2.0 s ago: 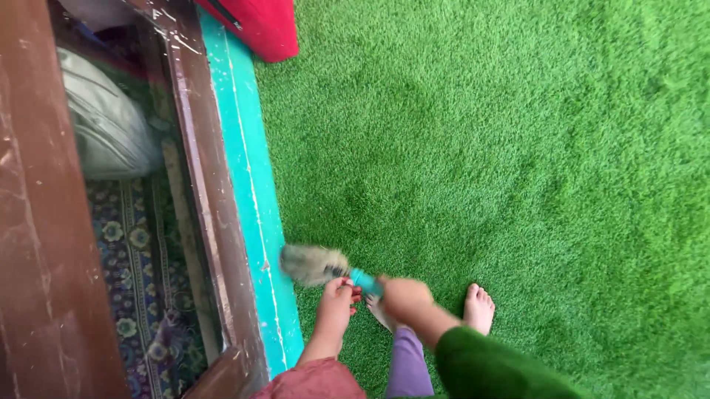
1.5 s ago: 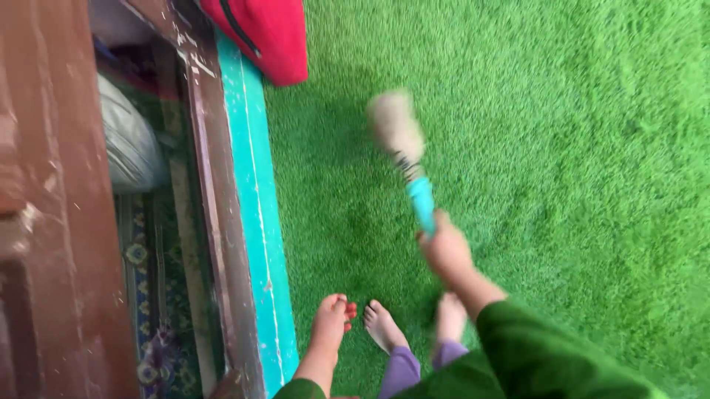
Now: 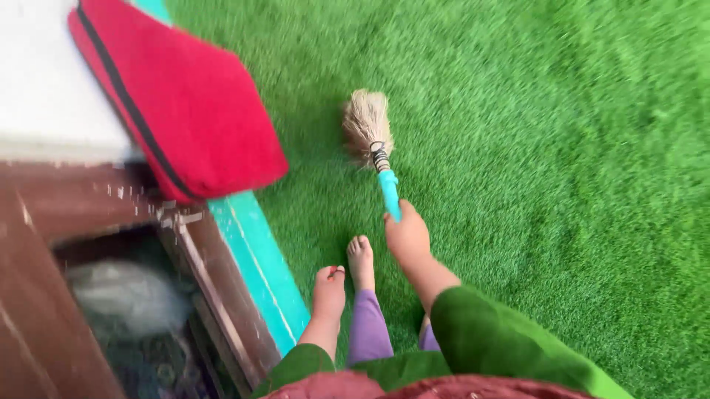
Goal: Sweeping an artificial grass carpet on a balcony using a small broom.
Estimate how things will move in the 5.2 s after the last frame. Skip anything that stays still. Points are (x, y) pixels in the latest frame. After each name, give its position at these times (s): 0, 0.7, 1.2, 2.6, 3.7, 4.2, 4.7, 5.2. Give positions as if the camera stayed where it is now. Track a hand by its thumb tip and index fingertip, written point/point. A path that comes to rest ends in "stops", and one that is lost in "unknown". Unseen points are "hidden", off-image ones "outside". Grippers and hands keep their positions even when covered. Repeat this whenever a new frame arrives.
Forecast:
small straw broom with turquoise handle: (382, 162) (395, 114) (388, 203) (541, 246) (496, 270) (467, 89) (518, 274) (530, 165)
left hand: (341, 268)/(340, 270) (311, 213)/(310, 215) (337, 221)/(336, 223) (467, 284)/(462, 263) (435, 247)/(416, 256) (429, 124)/(427, 120) (440, 162)/(437, 164) (440, 138)/(437, 144)
right hand: (387, 213)/(401, 202) (404, 166)/(416, 152) (428, 234)/(431, 226) (497, 271)/(487, 267) (448, 247)/(460, 250) (437, 122)/(433, 126) (485, 256)/(483, 261) (491, 203)/(506, 205)

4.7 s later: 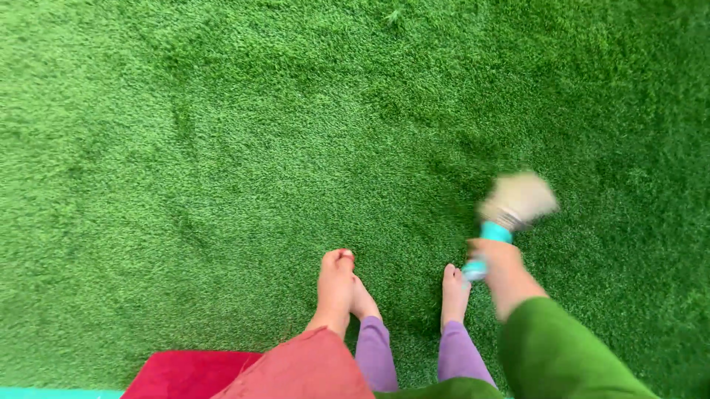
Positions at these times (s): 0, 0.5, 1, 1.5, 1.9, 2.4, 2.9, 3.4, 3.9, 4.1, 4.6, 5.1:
small straw broom with turquoise handle: (501, 221) (398, 179) (370, 193) (603, 198) (400, 180) (656, 142) (396, 113) (623, 92) (432, 17) (605, 16) (374, 19) (609, 5)
left hand: (349, 255)/(349, 254) (321, 248)/(326, 247) (350, 237)/(353, 239) (449, 184)/(450, 190) (419, 199)/(399, 199) (461, 158)/(458, 160) (403, 164)/(397, 168) (425, 108)/(425, 111) (380, 72)/(374, 86) (397, 62)/(395, 72) (379, 59)/(373, 67) (398, 20)/(391, 37)
right hand: (468, 243)/(471, 246) (422, 245)/(430, 225) (399, 247)/(398, 225) (565, 252)/(569, 260) (451, 230)/(446, 221) (610, 196)/(619, 205) (469, 170)/(466, 163) (580, 136)/(586, 141) (500, 94)/(487, 71) (592, 94)/(609, 77) (453, 67)/(441, 63) (573, 61)/(579, 71)

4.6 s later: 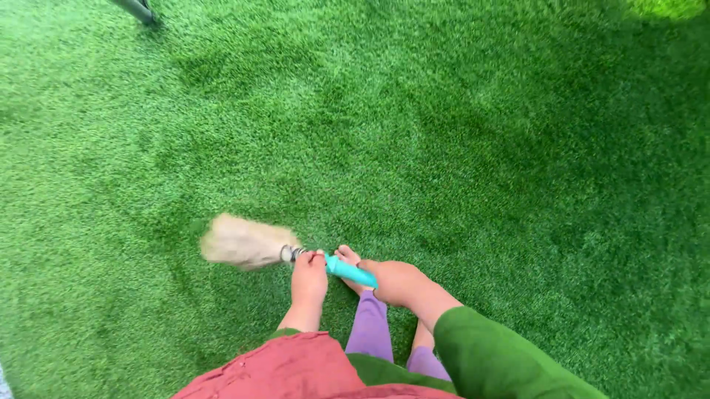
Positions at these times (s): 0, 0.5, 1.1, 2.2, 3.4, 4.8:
small straw broom with turquoise handle: (302, 257) (501, 180) (430, 127) (509, 52) (435, 60) (296, 15)
left hand: (319, 254)/(318, 253) (325, 235)/(325, 239) (371, 200)/(369, 204) (374, 179)/(380, 182) (342, 172)/(351, 172) (291, 168)/(298, 168)
right hand: (371, 287)/(363, 275) (479, 232)/(487, 236) (471, 191)/(472, 177) (512, 119)/(523, 115) (440, 111)/(458, 112) (362, 51)/(382, 36)

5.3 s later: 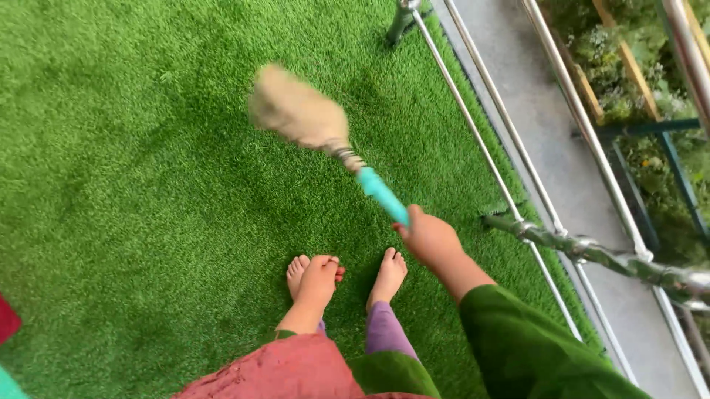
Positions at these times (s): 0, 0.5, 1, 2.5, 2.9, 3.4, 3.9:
small straw broom with turquoise handle: (352, 161) (477, 213) (355, 123) (257, 114) (414, 207) (217, 151) (291, 285)
left hand: (336, 259)/(341, 263) (348, 247)/(352, 247) (323, 251)/(328, 252) (287, 261)/(292, 260) (280, 256)/(285, 255) (270, 256)/(284, 260) (273, 276)/(277, 289)
right hand: (395, 225)/(411, 220) (444, 240)/(453, 243) (397, 181)/(410, 182) (302, 189)/(311, 190) (394, 231)/(397, 239) (254, 221)/(260, 225) (270, 292)/(270, 302)

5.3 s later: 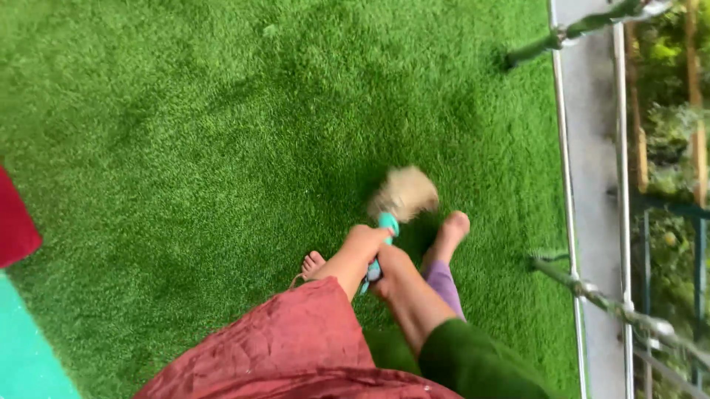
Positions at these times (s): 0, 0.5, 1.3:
small straw broom with turquoise handle: (390, 215) (486, 175) (513, 163)
left hand: (394, 240)/(383, 246) (466, 214)/(458, 193) (504, 188)/(496, 195)
right hand: (367, 241)/(366, 246) (463, 210)/(458, 216) (494, 172)/(476, 174)

